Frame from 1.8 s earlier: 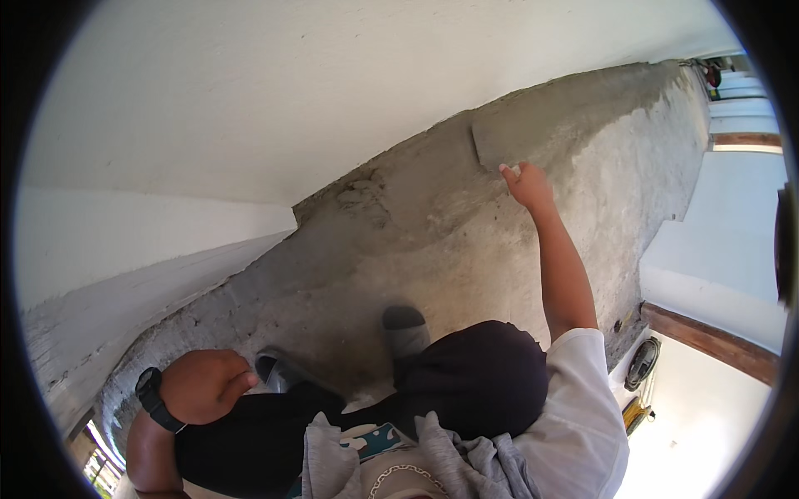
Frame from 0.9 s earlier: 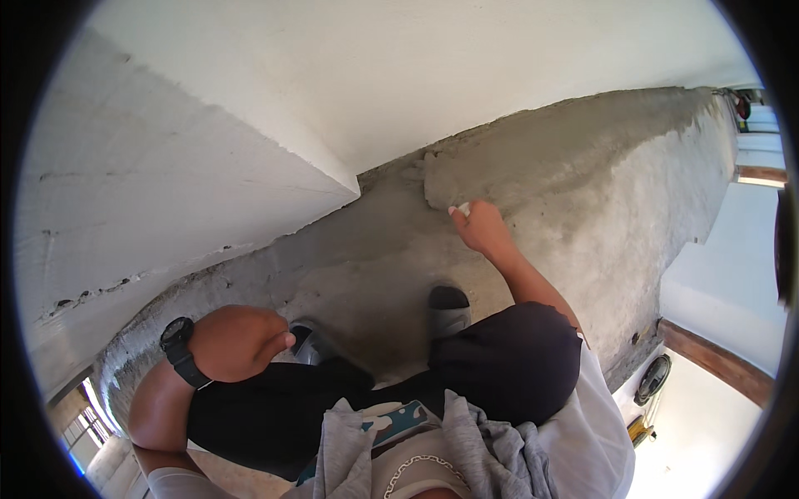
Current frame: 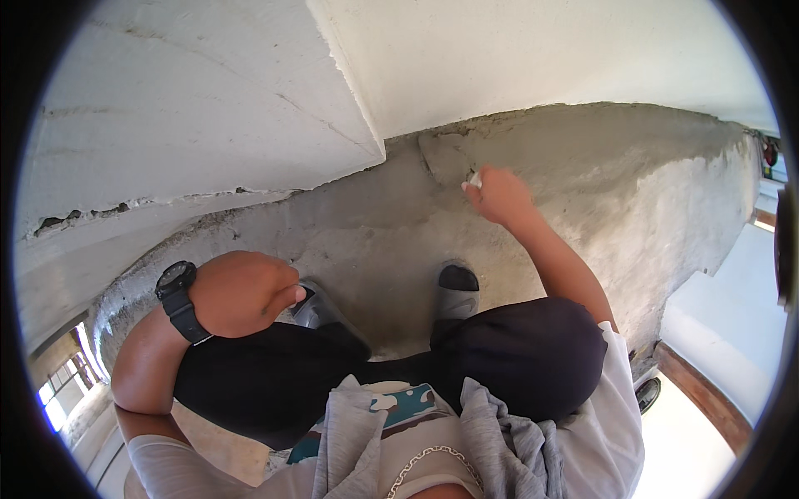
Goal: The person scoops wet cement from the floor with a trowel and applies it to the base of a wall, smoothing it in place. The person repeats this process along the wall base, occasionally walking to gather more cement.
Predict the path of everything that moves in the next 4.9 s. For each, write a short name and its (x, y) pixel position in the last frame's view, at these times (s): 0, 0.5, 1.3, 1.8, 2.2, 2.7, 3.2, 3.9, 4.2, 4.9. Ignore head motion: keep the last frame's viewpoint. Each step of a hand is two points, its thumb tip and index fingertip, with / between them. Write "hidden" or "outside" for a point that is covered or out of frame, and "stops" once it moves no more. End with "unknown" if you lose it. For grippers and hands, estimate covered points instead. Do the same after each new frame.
pointed steel trowel with pale handle: (449, 163) (454, 209) (456, 186) (492, 160) (491, 156) (527, 154) (490, 175) (437, 197) (506, 199) (515, 205)
left hand: (298, 296)/(277, 298) (303, 290)/(279, 295) (302, 293)/(284, 295) (299, 296)/(281, 300) (303, 298)/(283, 302) (300, 286)/(285, 294) (296, 272)/(296, 267) (296, 289)/(301, 279) (292, 289)/(286, 292) (307, 290)/(294, 292)
right hand: (470, 188)/(486, 185) (469, 239)/(482, 229) (474, 205)/(488, 195) (511, 172)/(523, 173) (508, 171)/(521, 169) (539, 168)/(552, 169) (499, 198)/(513, 208) (454, 222)/(470, 218) (523, 217)/(536, 213) (529, 228)/(540, 220)

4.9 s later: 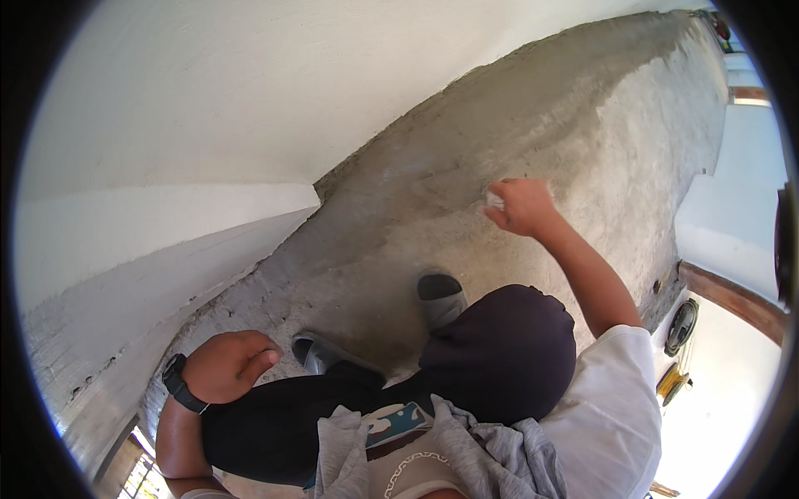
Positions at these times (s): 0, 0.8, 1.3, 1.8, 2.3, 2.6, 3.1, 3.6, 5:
pointed steel trowel with pale handle: (466, 193) (476, 167) (451, 161) (535, 105) (476, 127) (433, 149) (388, 200) (459, 140) (507, 116)
left hand: (277, 357)/(271, 360) (279, 352)/(278, 356) (286, 361)/(280, 365) (283, 364)/(278, 368) (279, 368)/(272, 371) (278, 375)/(270, 377) (273, 378)/(266, 380) (282, 367)/(270, 373) (285, 352)/(271, 357)
right hand: (488, 211)/(499, 197) (493, 180)/(506, 171) (475, 178)/(488, 168) (544, 128)/(560, 130) (487, 148)/(505, 151) (447, 173)/(468, 175) (414, 216)/(430, 203) (475, 153)/(489, 145) (518, 131)/(535, 135)

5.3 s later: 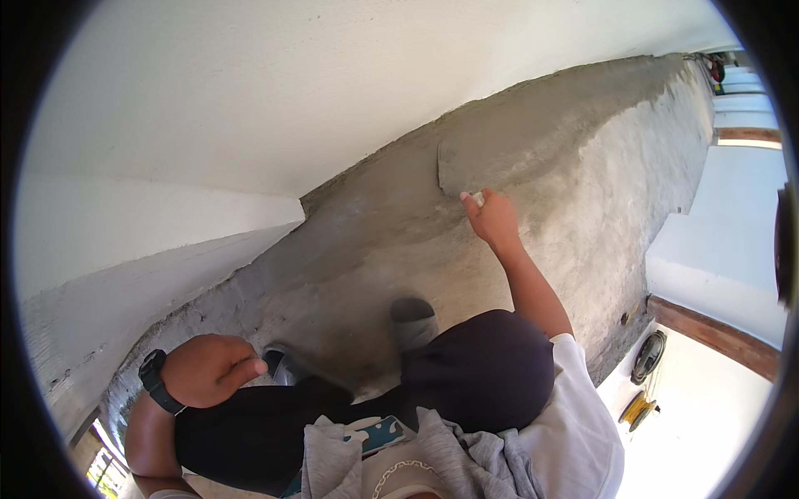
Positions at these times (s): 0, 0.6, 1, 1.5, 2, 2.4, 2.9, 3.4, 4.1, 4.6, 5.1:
pointed steel trowel with pale handle: (456, 175) (399, 236) (397, 209) (403, 233) (378, 261) (450, 216) (477, 206) (521, 200) (619, 411) (726, 320) (761, 205)
left hand: (263, 369)/(242, 375) (257, 382)/(244, 382) (260, 383)/(239, 386) (258, 381)/(241, 385) (260, 380)/(243, 380) (262, 374)/(247, 374) (272, 365)/(254, 368) (272, 353)/(251, 352) outside (597, 350)/(576, 343) (703, 63)/(702, 62)
right hand: (465, 196)/(483, 202) (413, 263)/(433, 259) (413, 234)/(433, 231) (416, 261)/(435, 253) (400, 279)/(416, 266) (474, 235)/(488, 229) (505, 224)/(515, 216) (538, 220)/(550, 217) (615, 426)/(603, 430) (723, 340)/(715, 358) (763, 214)/(762, 223)

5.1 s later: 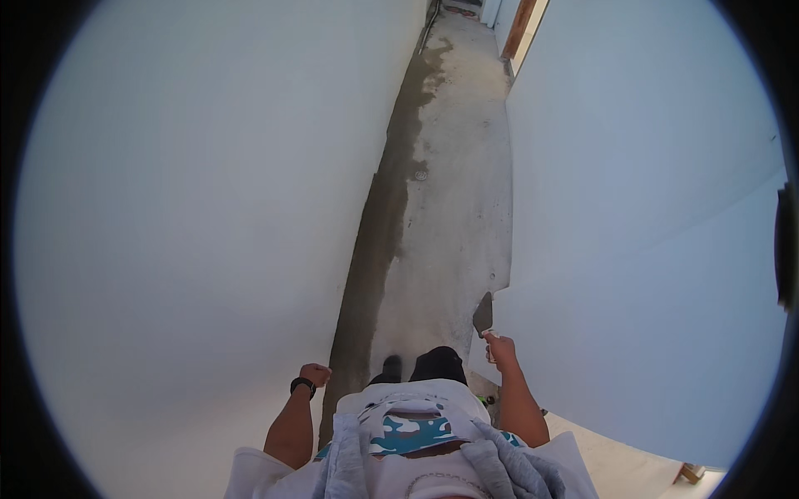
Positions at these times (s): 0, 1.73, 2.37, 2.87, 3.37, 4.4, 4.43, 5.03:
pointed steel trowel with pale handle: (484, 318) (508, 52) (500, 33) (494, 19) (485, 1) outside outside outside
left hand: (330, 373)/(328, 378) (416, 87)/(414, 89) (437, 13)/(432, 15) (433, 25)/(432, 28) outside outside outside outside
right hand: (484, 334)/(488, 343) (512, 52)/(517, 55) (502, 33)/(501, 35) (495, 19)/(497, 21) (486, 1)/(488, 4) outside outside outside

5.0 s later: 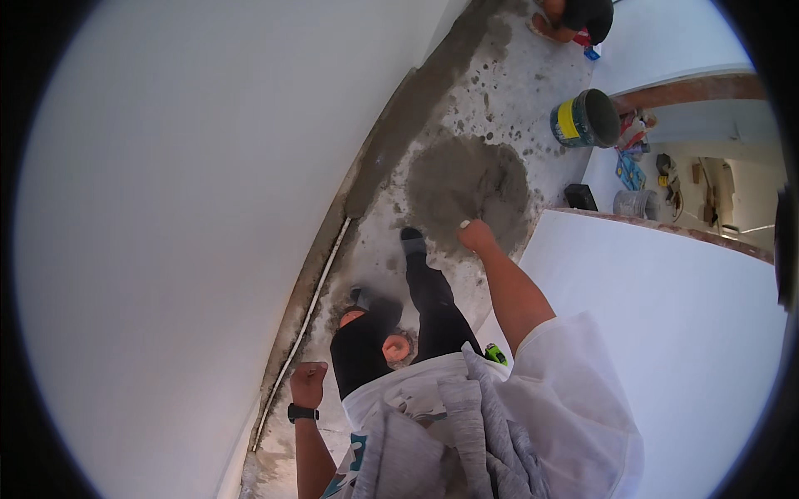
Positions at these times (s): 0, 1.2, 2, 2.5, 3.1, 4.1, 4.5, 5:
pointed steel trowel with pale handle: (468, 206) (478, 73) (439, 100) (416, 136) (392, 181) (368, 203) (417, 115) (428, 78)
left hand: (320, 367)/(319, 370) (298, 344)/(299, 349) (313, 297)/(315, 300) (323, 277)/(324, 280) (322, 283)/(323, 286) (325, 278)/(325, 281) (323, 280)/(323, 284) (323, 293)/(323, 301)
right hand: (456, 232)/(465, 238) (469, 82)/(477, 87) (435, 116)/(441, 115) (413, 155)/(419, 155) (392, 202)/(399, 195) (386, 214)/(382, 200) (420, 141)/(427, 133) (429, 93)/(436, 92)

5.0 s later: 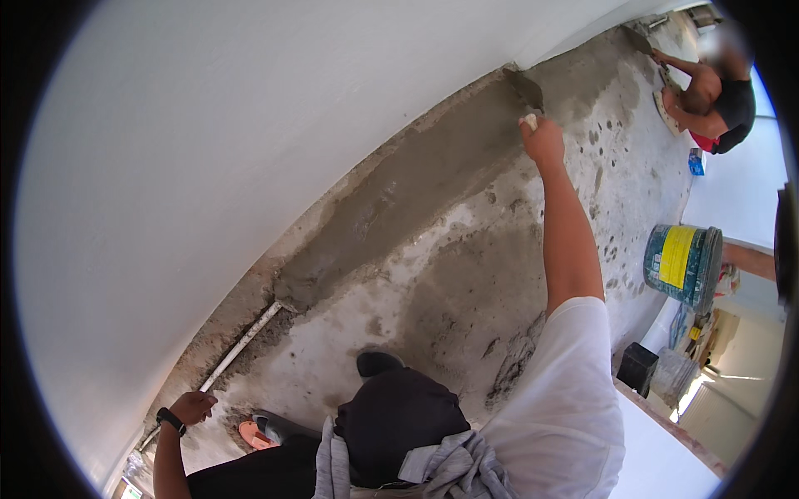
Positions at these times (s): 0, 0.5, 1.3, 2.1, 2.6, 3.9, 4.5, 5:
pointed steel trowel with pale handle: (529, 95) (479, 125) (381, 204) (310, 281) (293, 323) (550, 120) (525, 117) (467, 157)
left hand: (212, 399)/(212, 407) (208, 383)/(212, 388) (204, 390)/(209, 393) (204, 389)/(208, 389) (203, 389)/(207, 389) (199, 379)/(199, 387) (202, 381)/(206, 389) (198, 373)/(200, 382)
right hand: (521, 121)/(532, 126) (476, 158)/(490, 160) (387, 240)/(406, 235) (335, 303)/(346, 287) (317, 341)/(311, 322) (560, 137)/(575, 140) (538, 135)/(552, 140) (481, 181)/(498, 183)

